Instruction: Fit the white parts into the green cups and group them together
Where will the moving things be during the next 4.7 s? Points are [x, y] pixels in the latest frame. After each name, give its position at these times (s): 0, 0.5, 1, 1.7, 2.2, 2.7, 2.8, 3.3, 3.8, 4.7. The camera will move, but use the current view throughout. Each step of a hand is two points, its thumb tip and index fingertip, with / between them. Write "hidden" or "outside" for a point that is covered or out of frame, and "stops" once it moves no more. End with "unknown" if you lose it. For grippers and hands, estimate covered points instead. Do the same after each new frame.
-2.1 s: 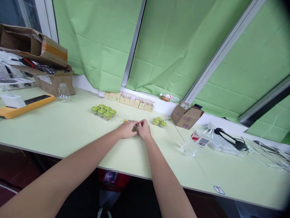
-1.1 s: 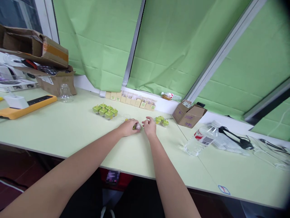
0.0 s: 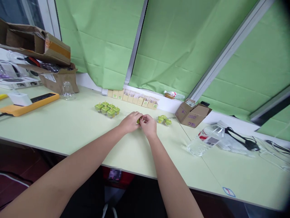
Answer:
small green cup: [139, 122] [138, 121] [138, 122] [138, 122] [138, 121] [138, 120] [137, 122] [138, 121] [138, 121] [142, 117]
left hand: [139, 123]/[143, 119] [138, 123]/[143, 120] [137, 124]/[142, 120] [137, 123]/[142, 121] [138, 123]/[142, 120] [138, 123]/[142, 120] [138, 123]/[142, 119] [138, 123]/[143, 119] [137, 123]/[143, 120] [141, 121]/[145, 111]

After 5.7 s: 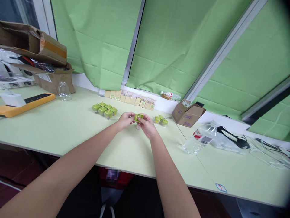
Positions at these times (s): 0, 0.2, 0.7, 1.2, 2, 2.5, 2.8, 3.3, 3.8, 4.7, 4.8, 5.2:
small green cup: [139, 118] [140, 118] [139, 118] [137, 118] [134, 122] stops
small white plastic part: [138, 127] [138, 127] [138, 127] [138, 127] [138, 127] [138, 124] [140, 124] [142, 125] [143, 123] [143, 121] stops
left hand: [139, 118]/[137, 117] [139, 118]/[138, 118] [138, 115]/[137, 117] [136, 116]/[134, 119] [132, 122]/[127, 125] [129, 123]/[127, 124] [128, 122]/[125, 124] [128, 122]/[125, 124] [129, 121]/[125, 125] [133, 124]/[136, 117] stops
right hand: [138, 118]/[139, 115] [138, 118]/[140, 115] [137, 117]/[138, 115] [134, 122]/[137, 114] [132, 126]/[136, 122] [135, 126]/[136, 121] [139, 127]/[139, 121] [143, 128]/[140, 122] [144, 128]/[141, 122] [140, 123]/[143, 119] stops

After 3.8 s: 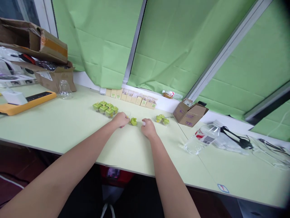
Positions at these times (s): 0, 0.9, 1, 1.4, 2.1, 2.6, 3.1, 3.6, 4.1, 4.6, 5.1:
small white plastic part: [143, 124] [144, 121] [144, 121] [143, 120] [144, 120] [143, 120] [142, 117] [142, 118] [142, 117] [142, 117] [143, 119]
left hand: [129, 121]/[126, 125] [134, 124]/[137, 117] [135, 126]/[136, 118] [135, 125]/[136, 118] [136, 123]/[137, 117] stops
right hand: [144, 128]/[141, 122] [141, 122]/[144, 119] [141, 123]/[144, 119] [140, 122]/[142, 118] [140, 120]/[143, 118] [141, 118]/[143, 117] [142, 116]/[142, 115] [141, 116]/[142, 114] [142, 116]/[143, 114] [141, 116]/[142, 114] [141, 118]/[144, 116]

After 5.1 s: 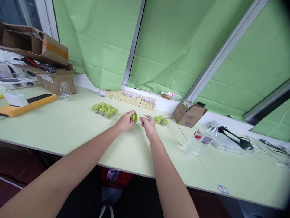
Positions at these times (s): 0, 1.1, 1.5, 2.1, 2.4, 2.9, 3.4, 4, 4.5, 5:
small white plastic part: [142, 119] [136, 116] [136, 117] [134, 119] [133, 119] [138, 116] stops
left hand: [135, 122]/[137, 115] [134, 121]/[138, 113] [133, 121]/[138, 114] [133, 122]/[136, 114] [133, 123]/[136, 115] [136, 116]/[137, 112] [135, 113]/[136, 111] stops
right hand: [141, 118]/[143, 116] [135, 118]/[136, 114] [135, 119]/[136, 114] [133, 120]/[135, 115] [133, 121]/[133, 115] [137, 117]/[138, 114] [138, 116]/[139, 113] stops

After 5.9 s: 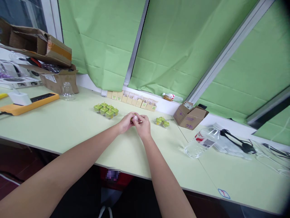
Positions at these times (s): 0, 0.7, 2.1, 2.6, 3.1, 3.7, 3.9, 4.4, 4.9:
small green cup: [133, 120] [132, 123] [134, 123] [133, 122] [133, 122] [135, 120] [135, 121] [141, 118] [141, 119]
left hand: [136, 116]/[138, 115] [134, 118]/[136, 117] [136, 116]/[138, 118] [136, 116]/[137, 116] [136, 115]/[137, 116] [134, 112]/[138, 118] [132, 114]/[138, 120] [143, 119]/[145, 124] [140, 118]/[139, 123]
right hand: [134, 119]/[135, 113] [135, 118]/[135, 117] [138, 117]/[139, 119] [137, 118]/[137, 118] [137, 117]/[139, 117] [136, 119]/[136, 122] [138, 118]/[137, 121] [144, 118]/[144, 120] [146, 117]/[145, 119]

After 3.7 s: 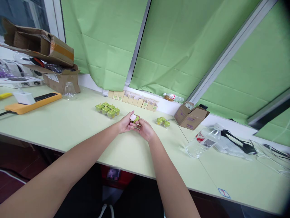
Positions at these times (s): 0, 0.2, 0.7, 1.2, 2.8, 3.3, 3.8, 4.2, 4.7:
small green cup: [136, 119] [136, 121] [142, 118] [142, 119] [142, 119] [142, 119] [137, 121] [136, 121] [135, 122]
left hand: [135, 112]/[139, 117] [134, 113]/[139, 120] [144, 119]/[146, 124] [141, 118]/[141, 122] [147, 122]/[147, 122] [134, 125]/[135, 117] [137, 130]/[137, 124] [138, 130]/[136, 125] [138, 125]/[139, 121]
right hand: [137, 118]/[137, 121] [139, 117]/[138, 120] [146, 117]/[145, 119] [147, 117]/[146, 119] [145, 118]/[144, 120] [146, 116]/[144, 116] [141, 118]/[138, 118] [140, 119]/[137, 118] [138, 120]/[137, 121]

